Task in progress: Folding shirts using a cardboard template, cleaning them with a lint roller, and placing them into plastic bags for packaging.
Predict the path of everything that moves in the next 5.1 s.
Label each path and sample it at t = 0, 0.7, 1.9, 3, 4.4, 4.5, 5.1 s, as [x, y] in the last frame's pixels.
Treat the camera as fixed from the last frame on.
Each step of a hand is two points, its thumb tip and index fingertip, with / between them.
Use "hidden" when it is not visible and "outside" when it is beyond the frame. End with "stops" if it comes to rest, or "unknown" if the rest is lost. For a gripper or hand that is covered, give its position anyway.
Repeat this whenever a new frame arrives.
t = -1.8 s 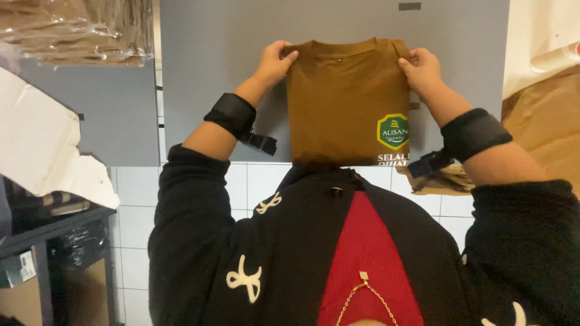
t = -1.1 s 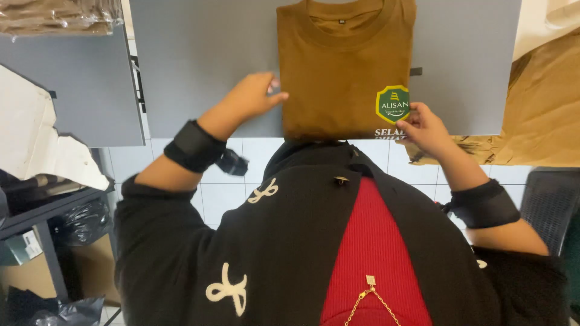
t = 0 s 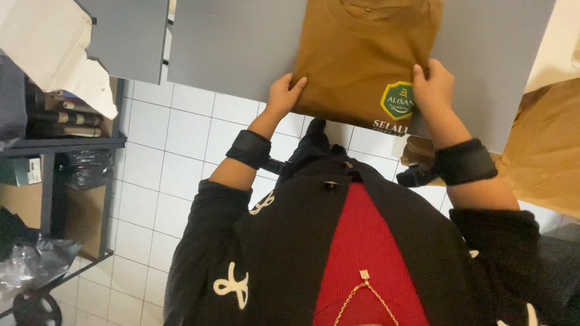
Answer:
folded brown T-shirt with green logo: [364, 59] [358, 52] [436, 67] [416, 74] [398, 99] [398, 111] [419, 126]
clear plastic bag: hidden hidden outside hidden [250, 47] stops
left hand: [305, 78]/[296, 85] [326, 108]/[329, 67] outside unknown
right hand: [417, 66]/[427, 70] [352, 136]/[349, 101] [406, 121]/[426, 96] [389, 119]/[408, 100] [386, 153]/[379, 144] [404, 160]/[396, 153] [453, 164]/[454, 164]

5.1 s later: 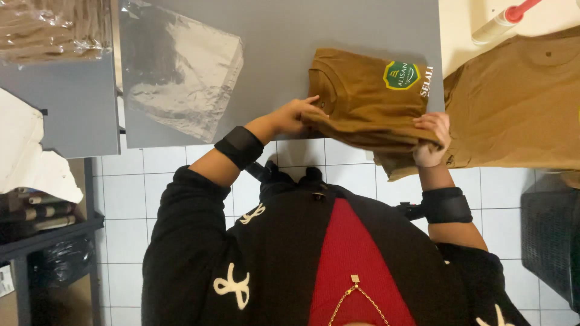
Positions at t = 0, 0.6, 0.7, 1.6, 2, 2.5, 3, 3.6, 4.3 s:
folded brown T-shirt with green logo: [372, 100] [378, 81] [376, 81] [368, 92] [370, 86] [394, 88] [397, 88] [388, 85] [338, 99]
clear plastic bag: [181, 72] [181, 72] [181, 72] [181, 72] [161, 67] [227, 48] [238, 39] [248, 41] [275, 27]
left hand: [313, 127]/[328, 120] [345, 62]/[334, 48] [343, 62]/[327, 49] [345, 92]/[352, 55] [241, 95]/[219, 61] [246, 85]/[245, 79] [243, 69]/[247, 60] [258, 66]/[262, 67] [309, 39]/[310, 26]
right hand: [417, 127]/[418, 127] [427, 88]/[439, 94] [426, 88]/[444, 82] [369, 114]/[384, 60] [372, 86]/[374, 75] [409, 73]/[409, 68] [408, 78]/[407, 73] [396, 73]/[404, 72] [334, 79]/[335, 74]

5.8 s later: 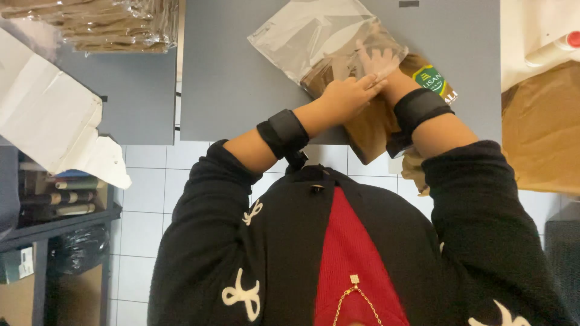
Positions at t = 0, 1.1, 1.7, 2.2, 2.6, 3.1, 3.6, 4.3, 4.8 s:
folded brown T-shirt with green logo: [376, 104] [398, 99] [405, 108] [398, 107] [392, 113] [391, 110] [395, 121] [397, 124] [384, 117]
clear plastic bag: [326, 47] [333, 75] [336, 67] [320, 72] [319, 111] [315, 118] [320, 126] [318, 125] [310, 112]
left hand: [359, 99]/[375, 78] [283, 116]/[289, 91] [338, 113]/[354, 107] [349, 143]/[365, 129] [302, 100]/[310, 77] [317, 79]/[316, 70] [350, 82]/[347, 74] [345, 78]/[345, 69] [364, 81]/[359, 73]
right hand: [359, 72]/[357, 44] [360, 143]/[336, 127] [367, 106]/[362, 79] [364, 91]/[368, 74] [363, 116]/[362, 108] [358, 119]/[350, 77] [356, 117]/[342, 88] [393, 129]/[392, 92] [426, 153]/[439, 140]

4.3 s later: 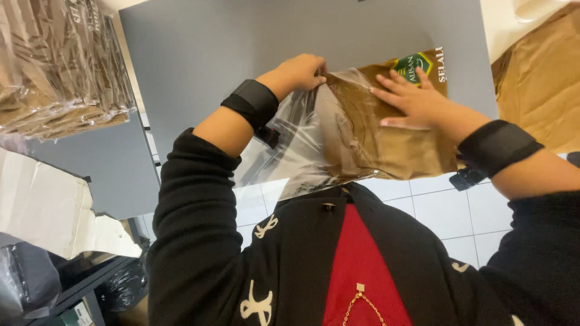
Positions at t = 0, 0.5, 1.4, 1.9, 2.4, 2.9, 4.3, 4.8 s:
folded brown T-shirt with green logo: [388, 118] [375, 108] [358, 102] [354, 92] [337, 20] [257, 12] [258, 16] [271, 22]
clear plastic bag: [308, 134] [298, 119] [274, 92] [247, 103] [269, 96] [252, 51] [259, 30] [273, 26]
left hand: [325, 81]/[322, 71] [346, 76]/[339, 67] [312, 168]/[333, 129] [312, 109]/[320, 99] [222, 46]/[224, 27] [156, 39]/[146, 16] outside unknown
right hand: [385, 126]/[375, 87] [426, 139]/[438, 119] [403, 136]/[399, 125] [393, 139]/[371, 115] [336, 70]/[338, 42] outside outside outside

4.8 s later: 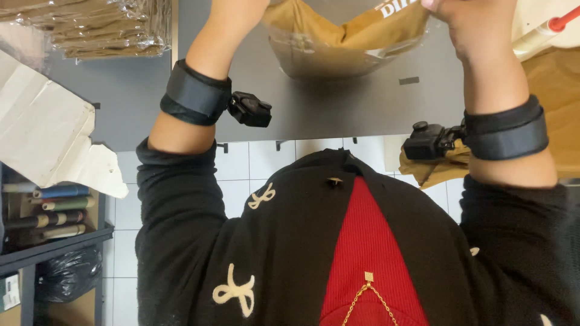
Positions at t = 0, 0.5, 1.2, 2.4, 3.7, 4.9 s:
folded brown T-shirt with green logo: [349, 34] [356, 15] [330, 58] [355, 97] [358, 114] outside
clear plastic bag: [349, 38] [356, 17] [332, 62] [361, 97] [364, 113] outside
right hand: [436, 14]/[447, 6] [457, 11]/[454, 7] [403, 101]/[396, 83] [423, 136]/[424, 135] [416, 143]/[405, 151] outside

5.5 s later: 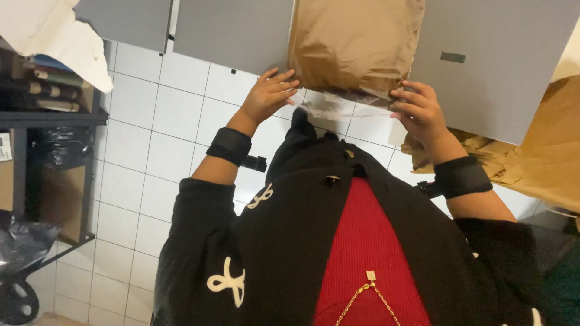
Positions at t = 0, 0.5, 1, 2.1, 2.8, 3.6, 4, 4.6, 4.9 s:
folded brown T-shirt with green logo: [355, 41] [350, 34] [351, 19] outside outside outside outside stops
clear plastic bag: [355, 47] [350, 36] [351, 21] outside outside outside outside stops
left hand: [292, 103]/[295, 95] [289, 63]/[291, 72] [286, 62]/[280, 61] outside outside outside outside [411, 45]/[422, 18] [387, 43]/[396, 23]
right hand: [391, 115]/[392, 107] [402, 74]/[404, 83] [393, 76]/[427, 61] outside unknown

